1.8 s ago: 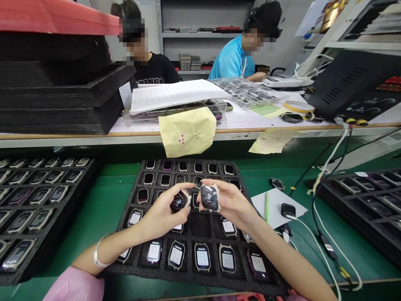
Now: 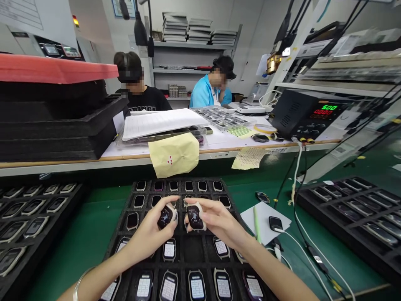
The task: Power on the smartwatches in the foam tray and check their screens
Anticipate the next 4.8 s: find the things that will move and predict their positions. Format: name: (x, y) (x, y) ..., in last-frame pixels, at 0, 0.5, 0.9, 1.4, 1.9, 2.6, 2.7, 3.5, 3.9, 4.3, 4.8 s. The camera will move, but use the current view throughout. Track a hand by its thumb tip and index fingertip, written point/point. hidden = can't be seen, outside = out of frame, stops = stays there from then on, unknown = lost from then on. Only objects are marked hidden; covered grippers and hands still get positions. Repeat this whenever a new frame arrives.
silver smartwatch: (167, 216) (169, 207) (169, 209) (167, 210) (171, 214) (167, 230) (169, 230) (167, 220) (166, 221) (165, 220) (164, 219)
silver smartwatch: (195, 217) (192, 203) (194, 204) (193, 208) (226, 219) hidden hidden hidden hidden hidden hidden
silver smartwatch: (206, 220) (206, 220) (206, 220) (206, 220) (206, 220) (204, 224) (202, 221) (187, 203) (191, 205) (191, 209) (189, 209)
left hand: (174, 219)/(178, 198) (172, 204)/(176, 194) (171, 213)/(176, 194) (174, 218)/(174, 198) (178, 221)/(179, 202) (183, 234)/(178, 218) (184, 235)/(178, 218) (174, 224)/(179, 206) (174, 227)/(178, 211) (172, 225)/(175, 213) (170, 221)/(174, 208)
right hand: (200, 214)/(187, 200) (195, 202)/(187, 188) (196, 206)/(189, 188) (190, 220)/(187, 191) (227, 227)/(222, 212) (199, 226)/(201, 221) (198, 220)/(199, 217) (192, 204)/(185, 191) (199, 208)/(191, 195) (198, 215)/(191, 198) (195, 214)/(188, 198)

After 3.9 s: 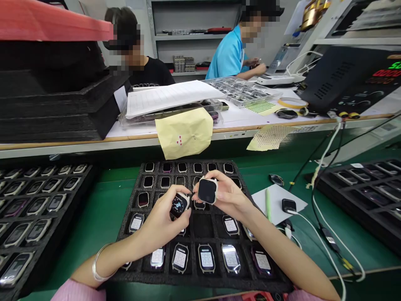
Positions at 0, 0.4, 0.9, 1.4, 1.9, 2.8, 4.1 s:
silver smartwatch: (180, 205) (178, 204) (178, 202) (176, 199) (177, 197) (180, 194) (186, 201)
silver smartwatch: (207, 191) (208, 194) (206, 194) (205, 193) (202, 194) (204, 189) (222, 200)
left hand: (188, 210)/(192, 195) (185, 208)/(189, 196) (184, 204)/(188, 192) (182, 202)/(186, 190) (182, 199)/(185, 186) (182, 199)/(188, 181) (193, 200)/(194, 190)
right hand: (217, 194)/(207, 179) (217, 201)/(207, 183) (212, 199)/(204, 182) (211, 197)/(203, 181) (205, 197)/(198, 183) (206, 187)/(197, 171) (221, 207)/(216, 192)

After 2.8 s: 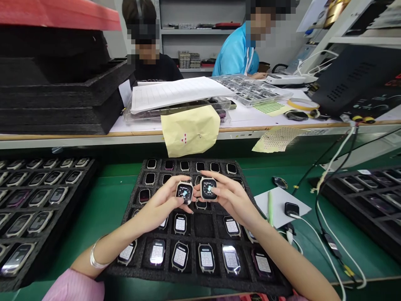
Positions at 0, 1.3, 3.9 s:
silver smartwatch: (184, 193) (190, 201) hidden
silver smartwatch: (209, 189) (224, 200) hidden
left hand: (186, 198)/(192, 180) (198, 200)/(198, 189) unknown
right hand: (211, 188)/(202, 171) (223, 207)/(218, 192) unknown

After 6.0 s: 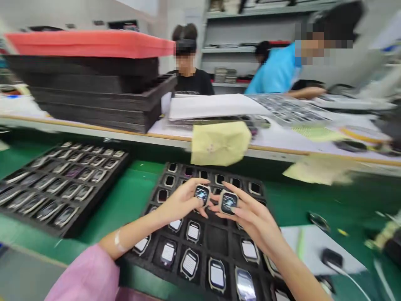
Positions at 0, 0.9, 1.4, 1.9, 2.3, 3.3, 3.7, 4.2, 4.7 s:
silver smartwatch: (202, 196) (201, 187) (201, 191) (201, 194) (200, 198) (202, 202) (202, 202) (201, 200) (205, 194)

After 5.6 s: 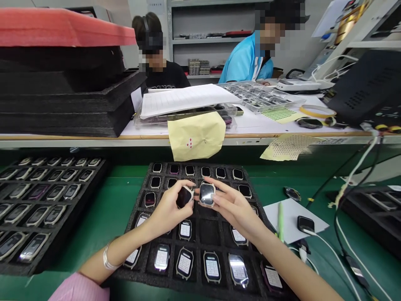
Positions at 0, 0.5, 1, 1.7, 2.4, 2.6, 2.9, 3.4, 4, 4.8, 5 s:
silver smartwatch: (184, 196) (187, 200) (188, 200) (188, 198) (186, 198) (185, 196) (183, 190) (186, 192) (187, 195) (193, 196) (196, 197)
silver smartwatch: (207, 194) (209, 199) (208, 201) (208, 202) (213, 201) (211, 203) (207, 193) (211, 196) (210, 198) (209, 205) (211, 205)
left hand: (191, 202)/(196, 186) (192, 203)/(198, 186) (191, 203)/(197, 189) (193, 201)/(197, 188) (191, 202)/(195, 187) (191, 202)/(195, 186) (190, 192)/(190, 177) (188, 196)/(192, 179) (191, 201)/(194, 184) (202, 199)/(200, 187) (206, 213)/(205, 189)
right hand: (213, 194)/(204, 177) (214, 201)/(206, 185) (212, 203)/(204, 185) (212, 203)/(203, 186) (216, 205)/(205, 186) (214, 204)/(204, 186) (213, 189)/(203, 179) (214, 195)/(207, 175) (206, 210)/(205, 176) (210, 214)/(203, 196) (210, 210)/(205, 198)

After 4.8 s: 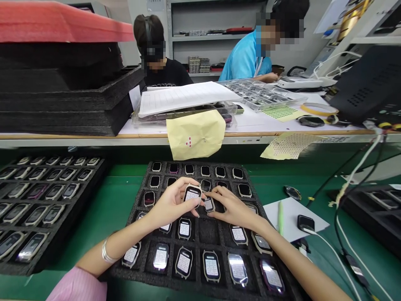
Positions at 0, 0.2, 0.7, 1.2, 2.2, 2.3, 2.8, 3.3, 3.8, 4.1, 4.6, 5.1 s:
silver smartwatch: (192, 196) (195, 197) (200, 226) (204, 252) (204, 262) stops
silver smartwatch: (209, 204) (210, 204) (209, 209) (203, 220) (206, 227) stops
silver smartwatch: hidden hidden (178, 218) (178, 218) (167, 225) (170, 212) (193, 180) (197, 184) (191, 188) (188, 192) (189, 195) (188, 196)
silver smartwatch: hidden hidden (160, 214) (160, 214) (153, 225) (153, 227) (165, 182) (171, 183) (169, 192) (168, 194) stops
left hand: (201, 198)/(199, 186) (205, 212)/(204, 188) (209, 253)/(213, 235) (215, 289)/(207, 248) (163, 224)/(163, 215) (165, 224)/(165, 213) (182, 176)/(183, 170) (187, 189)/(186, 170) (187, 200)/(187, 176) (186, 200)/(189, 182) stops
right hand: (209, 213)/(202, 195) (210, 209)/(204, 197) (207, 202)/(206, 205) (207, 227)/(203, 214) (176, 221)/(178, 213) (180, 208)/(183, 204) (205, 177)/(198, 164) (210, 190)/(200, 177) (207, 191)/(199, 176) (205, 197)/(198, 181) stops

